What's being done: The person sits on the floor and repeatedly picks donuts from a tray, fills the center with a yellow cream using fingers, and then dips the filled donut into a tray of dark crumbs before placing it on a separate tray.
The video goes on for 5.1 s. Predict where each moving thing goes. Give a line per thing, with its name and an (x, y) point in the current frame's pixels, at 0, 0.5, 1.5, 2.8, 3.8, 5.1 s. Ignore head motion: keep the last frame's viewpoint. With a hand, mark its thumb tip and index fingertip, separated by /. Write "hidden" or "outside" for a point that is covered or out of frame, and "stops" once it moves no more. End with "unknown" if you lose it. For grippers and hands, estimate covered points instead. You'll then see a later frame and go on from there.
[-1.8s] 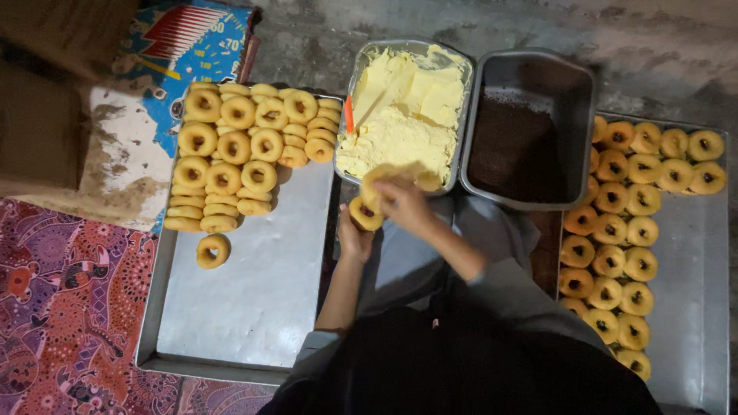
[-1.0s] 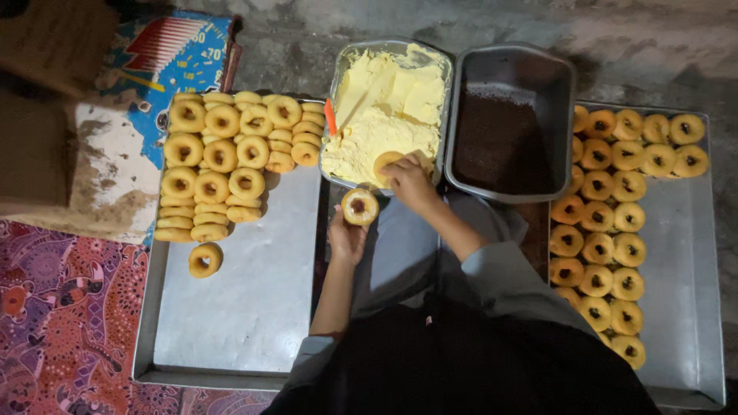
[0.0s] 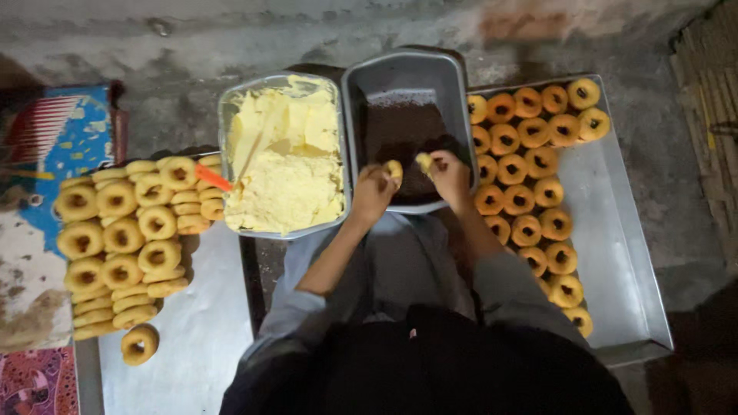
golden ring donut: (424, 163) (416, 165) (642, 325) (593, 365) hidden hidden
golden ring donut: (159, 256) (159, 256) (159, 256) (159, 256) (157, 252) (286, 281)
golden ring donut: (121, 271) (121, 271) (121, 271) (121, 271) (121, 271) (282, 279)
left hand: (392, 181)/(388, 179) (381, 172)/(394, 169) (336, 196)/(338, 200) (233, 297)/(234, 300) (152, 250)/(144, 264) (267, 276)/(275, 267)
right hand: (432, 165)/(431, 157) (425, 178)/(420, 163) (653, 321)/(654, 316) (583, 330)/(592, 324) (541, 297)/(551, 295) (293, 288)/(290, 273)

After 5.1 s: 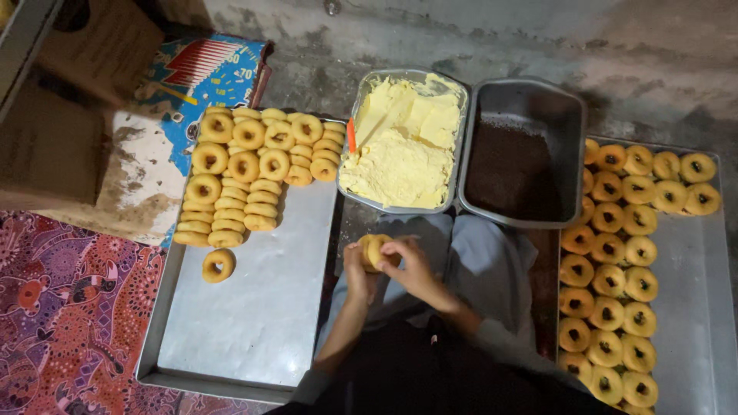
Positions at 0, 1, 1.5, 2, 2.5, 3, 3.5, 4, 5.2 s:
golden ring donut: (379, 252) (365, 219) (385, 219) (526, 190) (548, 197) (519, 182) (681, 235) (679, 232) (669, 224)
golden ring donut: (366, 254) (357, 228) (370, 228) (457, 207) (490, 185) (513, 193) hidden hidden hidden
golden ring donut: (261, 222) (261, 222) (261, 222) (261, 222) (261, 222) (261, 222) (261, 222) (261, 222) (308, 230)
golden ring donut: (261, 210) (261, 210) (261, 210) (261, 210) (261, 210) (261, 210) (261, 210) (261, 210) (297, 236)
left hand: (355, 246)/(362, 240) (346, 221)/(364, 212) (354, 220)/(372, 212) (451, 201)/(457, 201) (490, 190)/(488, 188) (498, 184)/(509, 180) (489, 197)/(482, 177) (321, 247)/(310, 239) (309, 233)/(287, 239)
right hand: (382, 261)/(384, 247) (371, 227)/(367, 217) (395, 234)/(391, 224) (525, 186)/(528, 175) (567, 200)/(563, 189) (548, 186)/(558, 169) (695, 240)/(690, 236) (707, 228)/(696, 229) (494, 245)/(486, 236)

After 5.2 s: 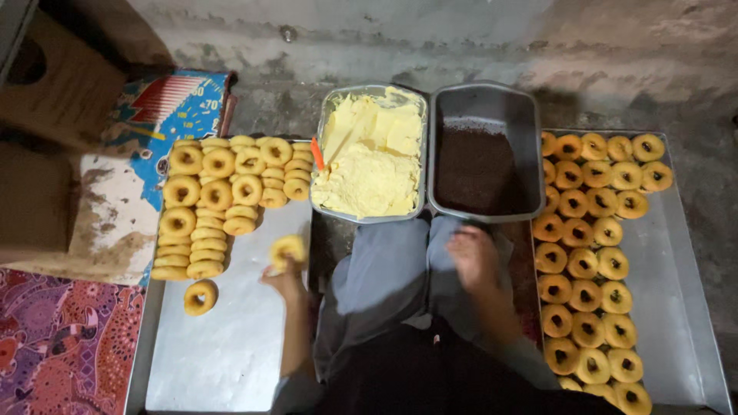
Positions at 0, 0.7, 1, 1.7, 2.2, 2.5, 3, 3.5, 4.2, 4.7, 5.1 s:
golden ring donut: (289, 249) (354, 240) (357, 209) (355, 208) (403, 198) (491, 188) (503, 180) (523, 182) (677, 215) (674, 203) (651, 199)
golden ring donut: (279, 256) (341, 252) (340, 239) (347, 238) (382, 232) (450, 197) (463, 183) (510, 185) hidden hidden hidden
left hand: (291, 252)/(270, 261) (327, 249)/(332, 245) (320, 240)/(339, 229) (329, 240)/(342, 227) (366, 231)/(378, 223) (446, 199)/(446, 204) (447, 181)/(456, 184) (482, 185)/(488, 183) (328, 262)/(334, 262) (279, 300)/(282, 297) (263, 254)/(258, 251)
right hand: (472, 239)/(464, 232) (361, 255)/(354, 237) (358, 225)/(351, 213) (356, 227)/(351, 211) (410, 209)/(406, 193) (490, 189)/(489, 179) (509, 189)/(509, 176) (535, 187)/(527, 183) (675, 205)/(673, 211) (678, 201)/(676, 209) (537, 221)/(543, 212)

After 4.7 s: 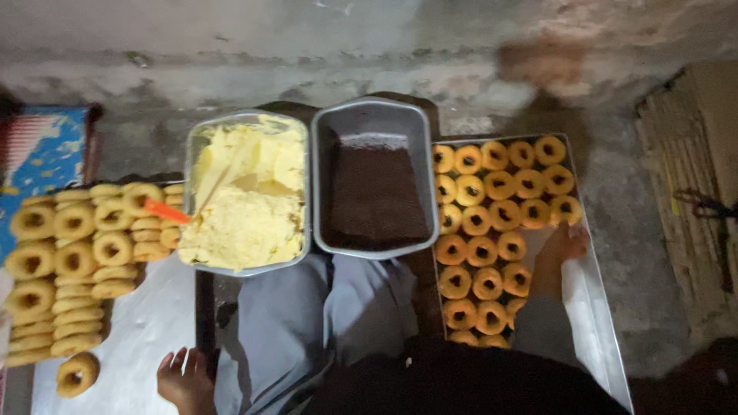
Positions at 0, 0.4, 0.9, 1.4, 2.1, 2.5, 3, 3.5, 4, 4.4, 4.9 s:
golden ring donut: (565, 211) (546, 208) stops
golden ring donut: (112, 249) (112, 249) (117, 227) (110, 232) (157, 260) (253, 295) (236, 236) (230, 246) (224, 247) (214, 284) (296, 239)
golden ring donut: (74, 258) (74, 258) (74, 258) (68, 240) (131, 276) (235, 322) (220, 289) (223, 284) (228, 284) (225, 283) (290, 268)
left hand: (161, 354)/(169, 347) (146, 301)/(141, 297) (127, 224)/(112, 233) (85, 235)/(59, 255) (157, 264)/(142, 275) (228, 309)/(231, 305) (200, 286)/(226, 274) (206, 280)/(226, 267) (211, 277)/(233, 266) (216, 273)/(239, 261) (275, 258)/(294, 252)
right hand: (569, 209)/(569, 216) (434, 240)/(441, 230) (379, 246)/(386, 237) (366, 255)/(373, 245) (294, 283)/(296, 270) (249, 294)/(250, 275) (245, 252)/(233, 246) (240, 261)/(228, 254) (235, 262)/(229, 256) (240, 293)/(227, 284) (306, 257)/(299, 245)

